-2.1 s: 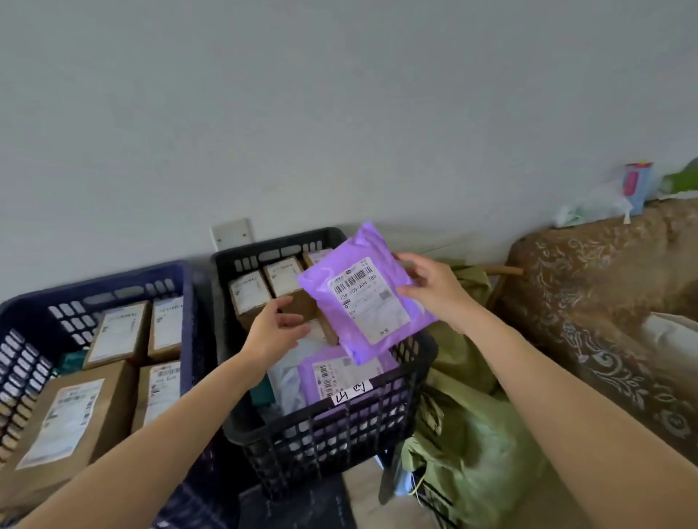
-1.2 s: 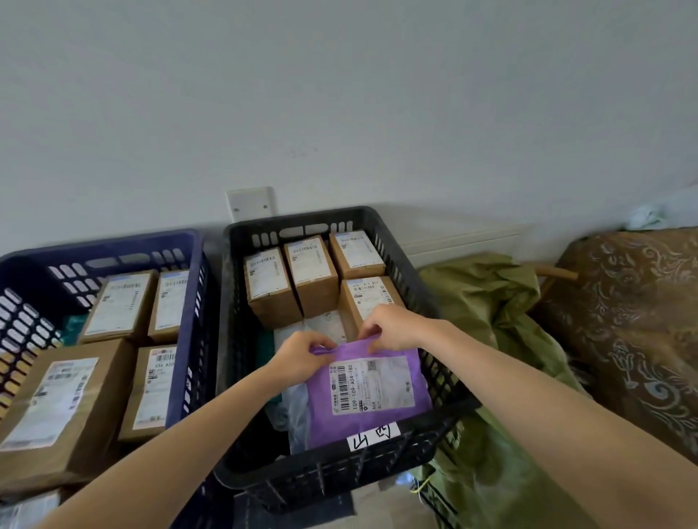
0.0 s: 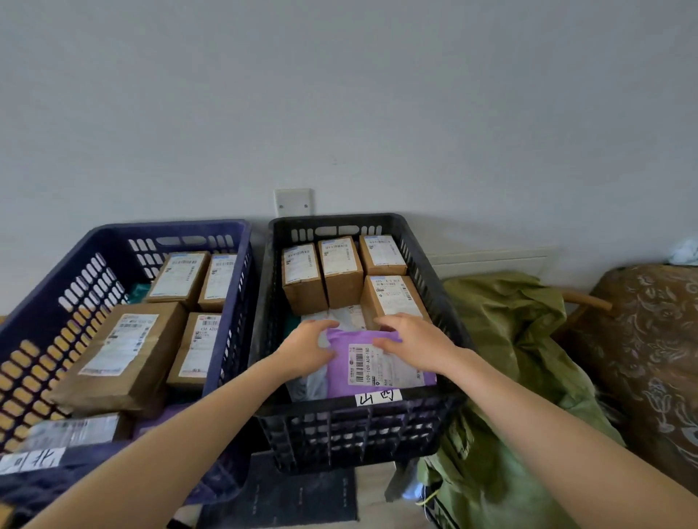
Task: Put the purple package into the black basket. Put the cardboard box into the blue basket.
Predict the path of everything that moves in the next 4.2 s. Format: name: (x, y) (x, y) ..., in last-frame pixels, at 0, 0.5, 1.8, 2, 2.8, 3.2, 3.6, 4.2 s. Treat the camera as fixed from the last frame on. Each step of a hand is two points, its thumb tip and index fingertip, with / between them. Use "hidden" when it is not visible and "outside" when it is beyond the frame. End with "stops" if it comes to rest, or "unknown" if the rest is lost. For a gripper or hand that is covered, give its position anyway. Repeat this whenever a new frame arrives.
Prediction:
purple plastic mailer package: (376, 366) (392, 365) hidden hidden hidden hidden hidden hidden
left hand: (336, 349)/(337, 320) (215, 359)/(216, 327) outside outside outside outside outside outside
right hand: (370, 339)/(373, 315) (267, 347)/(266, 326) outside outside outside outside outside outside

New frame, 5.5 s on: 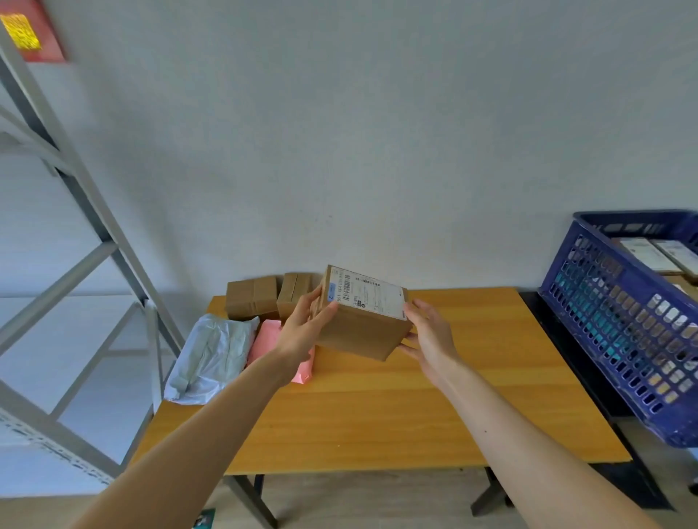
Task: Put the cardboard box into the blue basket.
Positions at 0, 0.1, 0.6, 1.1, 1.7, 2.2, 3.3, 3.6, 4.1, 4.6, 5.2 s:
small cardboard box with shipping label: (362, 313) (358, 311) (353, 308) (349, 319) (338, 296) (322, 297) (661, 433) outside outside outside outside
left hand: (335, 297)/(323, 285) (335, 292)/(321, 279) (332, 291)/(322, 270) (327, 294)/(323, 267) (325, 314)/(314, 278) (307, 316)/(301, 280) (619, 424)/(603, 388) outside outside outside outside
right hand: (402, 305)/(408, 299) (393, 304)/(410, 292) (380, 296)/(378, 298) (361, 322)/(352, 319) (353, 316)/(357, 281) (341, 319)/(347, 281) (671, 457)/(678, 413) outside outside outside outside

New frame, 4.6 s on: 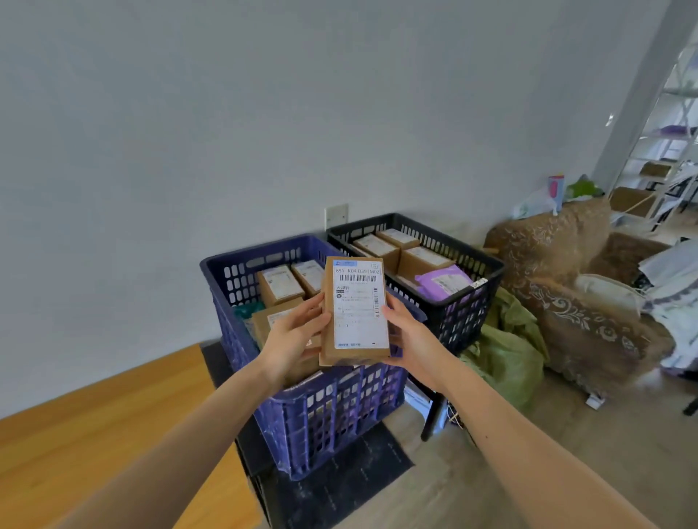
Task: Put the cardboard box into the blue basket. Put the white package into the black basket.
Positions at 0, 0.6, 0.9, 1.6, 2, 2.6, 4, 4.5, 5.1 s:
small cardboard box with shipping label: (356, 311) (313, 259) (288, 249) (262, 258) (262, 264) (261, 275) (250, 284) hidden hidden
left hand: (328, 311)/(325, 289) (289, 270)/(283, 255) (263, 263)/(257, 252) (240, 271)/(234, 260) (244, 276)/(238, 260) (260, 295)/(240, 282) (85, 343)/(72, 316) outside outside
right hand: (376, 307)/(375, 289) (323, 276)/(319, 254) (295, 267)/(290, 249) (270, 281)/(262, 263) (266, 278)/(263, 260) (265, 295)/(258, 280) (130, 319)/(121, 305) outside outside

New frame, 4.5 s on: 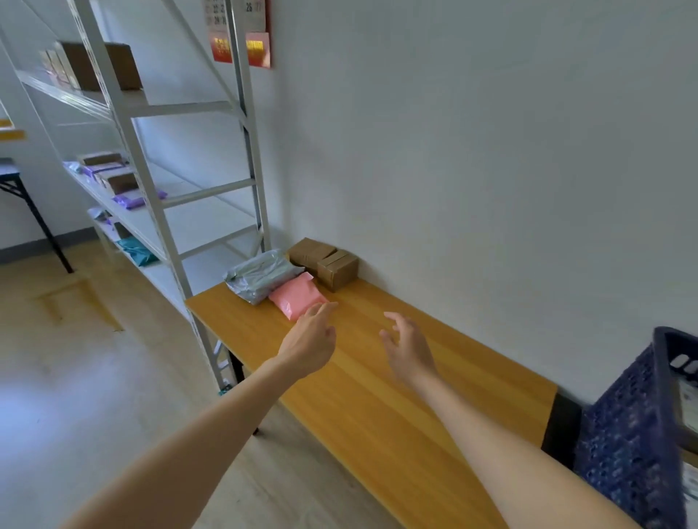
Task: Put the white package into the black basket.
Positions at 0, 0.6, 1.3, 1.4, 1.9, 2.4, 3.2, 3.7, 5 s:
grayish-white plastic mailer package: (262, 275) (262, 275) (262, 275) (262, 275) (264, 279) (264, 281) (262, 273) (274, 283) (256, 289)
left hand: (330, 323)/(336, 297) (259, 288)/(266, 276) (228, 261)/(235, 253) (230, 261)/(236, 255) (243, 267)/(245, 270) (250, 264)/(250, 272) (239, 265)/(253, 259) (265, 260)/(269, 275) (242, 251)/(264, 245)
right hand: (383, 328)/(384, 313) (314, 297)/(315, 288) (266, 277)/(269, 272) (261, 277)/(266, 271) (246, 274)/(259, 267) (243, 273)/(259, 267) (249, 255)/(266, 258) (279, 265)/(278, 266) (245, 280)/(275, 269)

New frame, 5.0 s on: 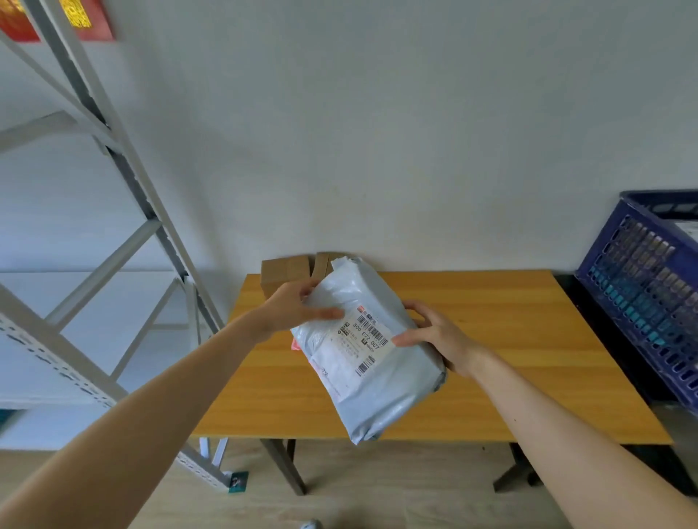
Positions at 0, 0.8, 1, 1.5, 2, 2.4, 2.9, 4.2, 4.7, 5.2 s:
grayish-white plastic mailer package: (365, 347) (340, 361) (327, 323) (319, 293) (326, 284) (398, 318) (643, 377) outside outside outside
left hand: (344, 313)/(338, 290) (303, 328)/(306, 312) (283, 307)/(285, 300) (256, 279)/(267, 278) (260, 275)/(272, 271) (335, 306)/(342, 304) (582, 354)/(552, 341) outside outside outside
right hand: (392, 344)/(387, 310) (390, 343)/(388, 311) (390, 333)/(402, 294) (372, 316)/(387, 270) (376, 308)/(396, 264) (454, 338)/(476, 302) outside outside outside outside

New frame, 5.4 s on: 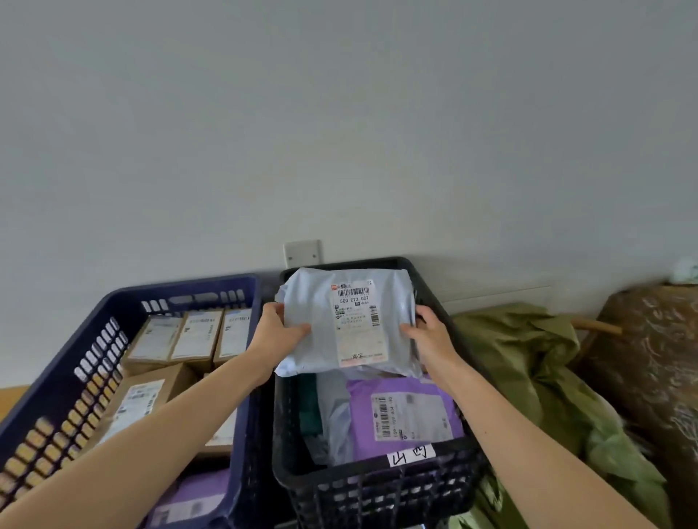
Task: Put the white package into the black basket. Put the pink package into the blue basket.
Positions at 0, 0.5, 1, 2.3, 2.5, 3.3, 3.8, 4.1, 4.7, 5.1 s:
grayish-white plastic mailer package: (348, 322) (345, 338) (349, 348) (344, 361) (344, 360) (344, 370) (342, 378) stops
left hand: (309, 326)/(287, 309) (309, 330)/(304, 296) (311, 349)/(309, 329) (321, 383)/(317, 327) (329, 380)/(341, 329) (328, 402)/(353, 353) (325, 406)/(353, 361) (328, 408)/(350, 361) (323, 353)/(326, 326) (207, 340)/(205, 309)
right hand: (400, 324)/(399, 310) (384, 336)/(389, 324) (384, 335)/(386, 317) (373, 356)/(380, 324) (369, 368)/(366, 318) (364, 385)/(354, 336) (364, 396)/(354, 345) (360, 389)/(351, 348) (334, 337)/(330, 311) (226, 327)/(224, 301)

